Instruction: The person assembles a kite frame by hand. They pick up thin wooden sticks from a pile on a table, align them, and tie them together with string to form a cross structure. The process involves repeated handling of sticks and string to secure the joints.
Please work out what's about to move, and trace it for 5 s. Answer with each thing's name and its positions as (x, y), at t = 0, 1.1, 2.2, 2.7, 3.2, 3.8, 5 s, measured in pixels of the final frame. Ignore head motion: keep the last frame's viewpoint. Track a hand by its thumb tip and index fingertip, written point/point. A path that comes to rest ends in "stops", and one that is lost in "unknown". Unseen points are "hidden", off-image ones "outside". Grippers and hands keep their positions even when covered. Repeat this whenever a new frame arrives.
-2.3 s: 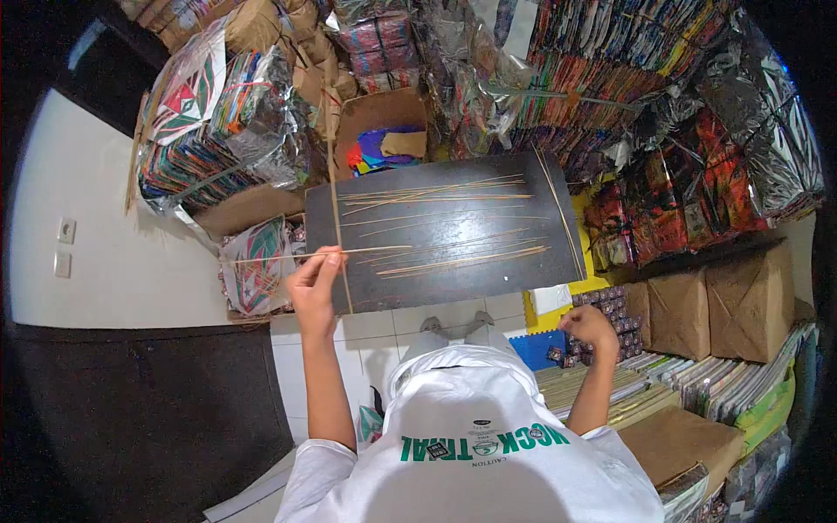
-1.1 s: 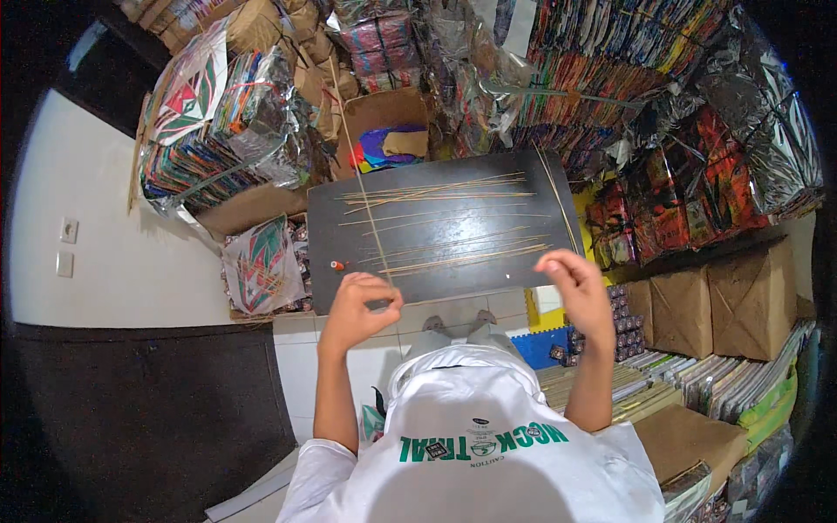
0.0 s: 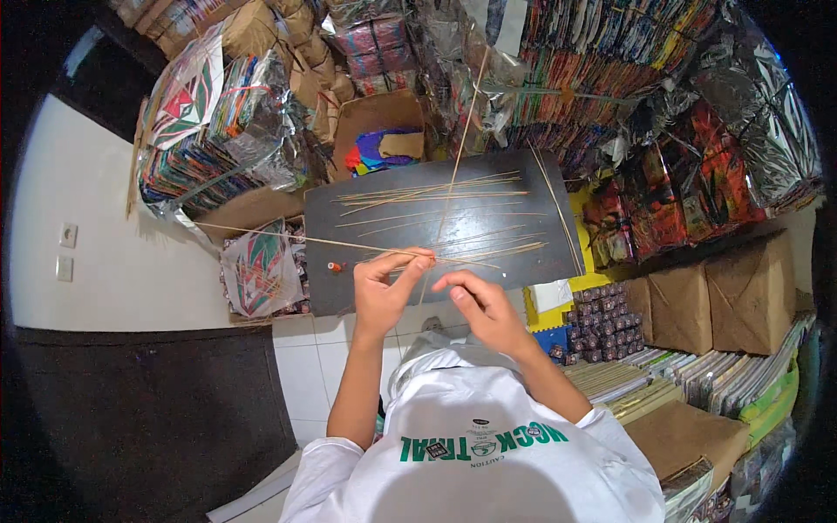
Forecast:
crossed thin wooden sticks (kite frame): (433, 256) (384, 261) (415, 238) (378, 247) (354, 261) (346, 267) (321, 253)
left hand: (424, 263)/(430, 259) (376, 267)/(383, 264) (411, 240)/(405, 222) (373, 249)/(373, 239) (347, 265)/(349, 256) (340, 270)/(343, 262) (315, 259)/(318, 251)
right hand: (453, 293)/(438, 287) (531, 317)/(527, 312) (427, 240)/(423, 239) (458, 263)/(451, 262) (501, 266)/(495, 267) (550, 236)/(548, 213) (536, 248)/(539, 225)

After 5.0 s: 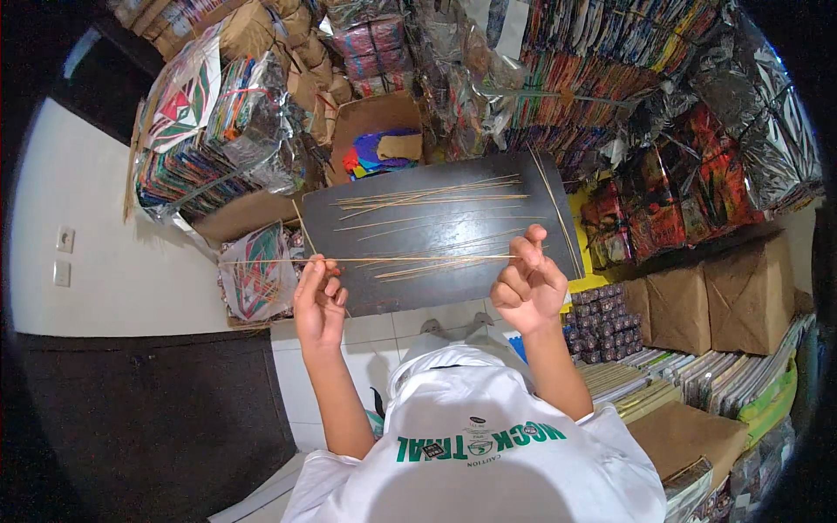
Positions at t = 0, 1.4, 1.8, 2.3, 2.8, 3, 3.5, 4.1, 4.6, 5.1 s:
crossed thin wooden sticks (kite frame): (322, 259) (319, 262) (320, 264) (318, 267) (318, 265) (318, 264) (317, 263) (318, 263) (327, 260) (397, 266)
left hand: (316, 265)/(318, 257) (314, 267)/(316, 259) (313, 269)/(315, 262) (312, 271)/(314, 265) (312, 270)/(314, 261) (311, 269)/(313, 260) (311, 269)/(313, 260) (312, 268)/(314, 260) (323, 267)/(326, 257) (391, 268)/(396, 261)

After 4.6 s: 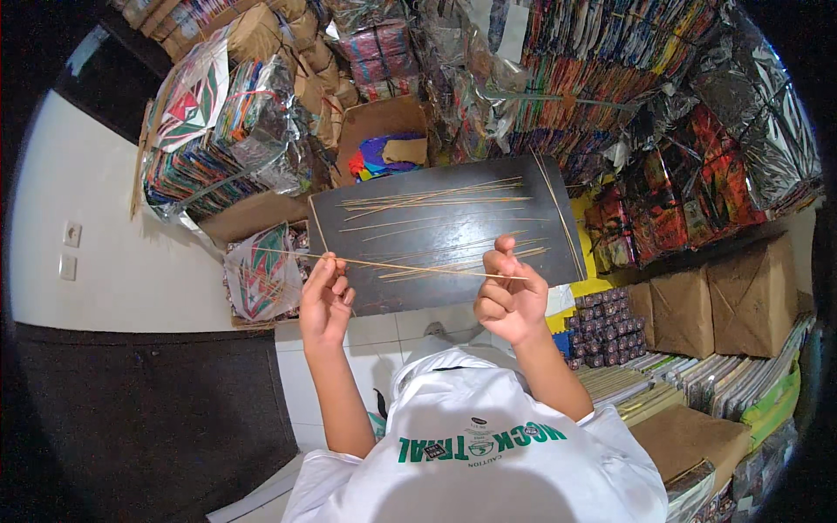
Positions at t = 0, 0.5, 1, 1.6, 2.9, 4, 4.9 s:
crossed thin wooden sticks (kite frame): (331, 258) (400, 264) (414, 266) (413, 267) (441, 274) (437, 281) (426, 278)
left hand: (327, 264)/(330, 255) (393, 266)/(399, 259) (407, 268)/(414, 263) (405, 268)/(411, 262) (437, 278)/(443, 274) (433, 287)/(441, 283) (422, 278)/(430, 272)
right hand: (514, 263)/(507, 242) (465, 266)/(454, 256) (469, 274)/(459, 269) (515, 298)/(512, 295) (469, 283)/(467, 294) (477, 270)/(459, 270) (492, 319)/(490, 316)

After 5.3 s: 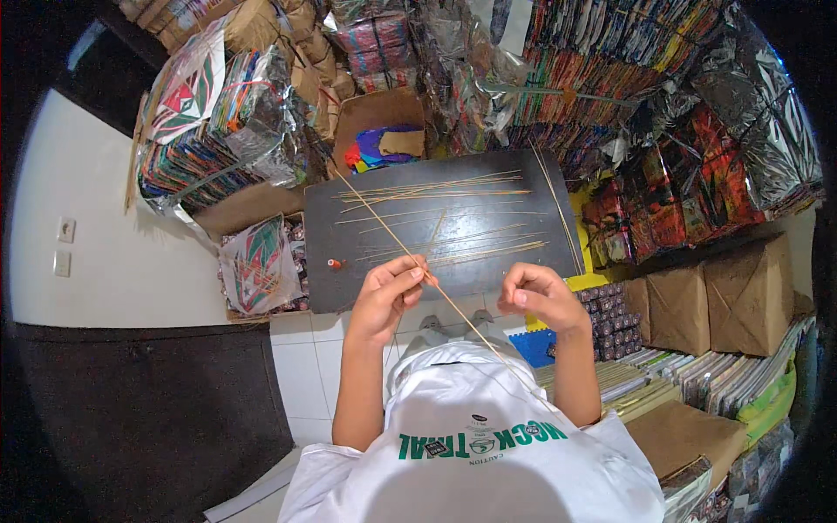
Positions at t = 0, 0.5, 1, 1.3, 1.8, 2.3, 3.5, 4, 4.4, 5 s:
crossed thin wooden sticks (kite frame): (424, 271) (427, 273) (444, 282) (443, 283) (443, 281) (454, 280) (441, 273) (385, 264) (385, 275) (447, 290)
left hand: (418, 270)/(426, 267) (422, 275)/(429, 269) (441, 286)/(449, 284) (440, 287)/(447, 285) (438, 286)/(443, 282) (448, 286)/(452, 277) (441, 278)/(442, 267) (380, 267)/(384, 261) (382, 275)/(383, 269) (448, 292)/(450, 290)
right hand: (516, 296)/(512, 300) (494, 290)/(496, 285) (492, 255)/(493, 256) (482, 282)/(481, 272) (468, 296)/(468, 293) (468, 279)/(468, 274) (470, 268)/(469, 259) (488, 288)/(485, 284) (514, 262)/(509, 260) (542, 254)/(532, 261)

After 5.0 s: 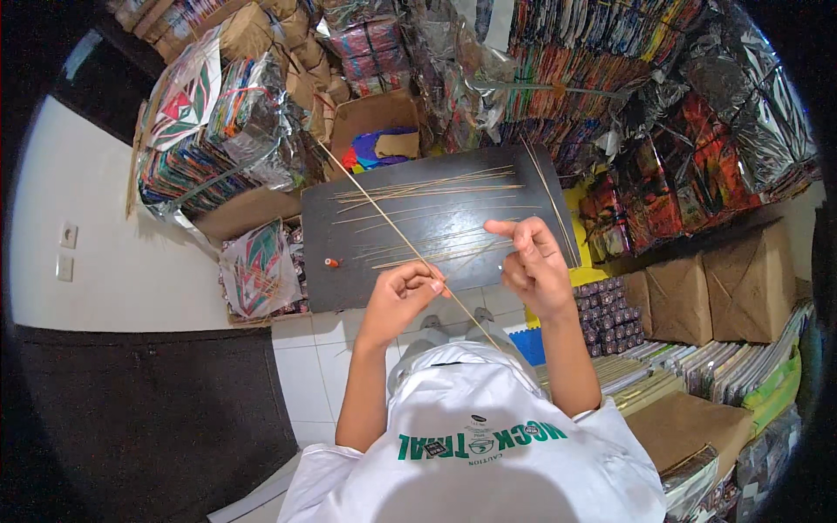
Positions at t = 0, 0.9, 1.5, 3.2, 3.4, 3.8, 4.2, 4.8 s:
crossed thin wooden sticks (kite frame): (438, 280) (424, 271) (418, 265) (473, 281) (451, 271) (468, 273) (473, 282) (472, 284)
left hand: (439, 282)/(441, 280) (420, 272)/(425, 268) (412, 265)/(416, 263) (467, 283)/(468, 269) (447, 270)/(445, 258) (465, 273)/(463, 265) (473, 283)/(469, 275) (471, 285)/(467, 275)
right hand: (529, 239)/(520, 246) (512, 261)/(500, 249) (521, 288)/(520, 287) (481, 288)/(473, 279) (494, 274)/(488, 272) (512, 259)/(507, 257) (514, 261)/(509, 260) (561, 260)/(542, 236)

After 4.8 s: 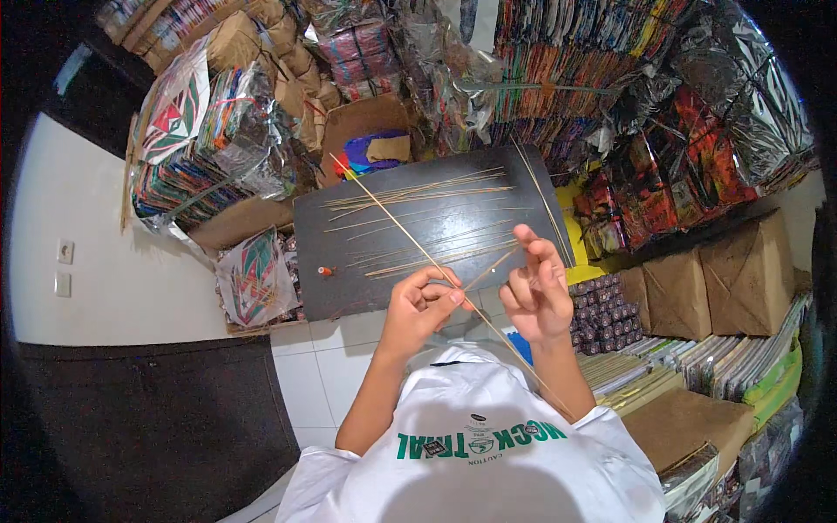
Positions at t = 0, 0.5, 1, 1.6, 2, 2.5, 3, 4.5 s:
crossed thin wooden sticks (kite frame): (462, 292) (456, 290) (456, 289) (454, 288) (454, 288) (445, 283) (430, 276) (463, 287)
left hand: (460, 293)/(456, 283) (455, 292)/(450, 282) (456, 293)/(450, 281) (454, 291)/(450, 280) (452, 289)/(448, 280) (443, 283)/(441, 274) (429, 276)/(428, 266) (459, 292)/(458, 276)
right hand: (550, 266)/(530, 243) (550, 265)/(522, 241) (551, 264)/(522, 239) (549, 262)/(519, 234) (542, 254)/(518, 231) (511, 266)/(499, 251) (512, 296)/(503, 289) (479, 286)/(472, 277)

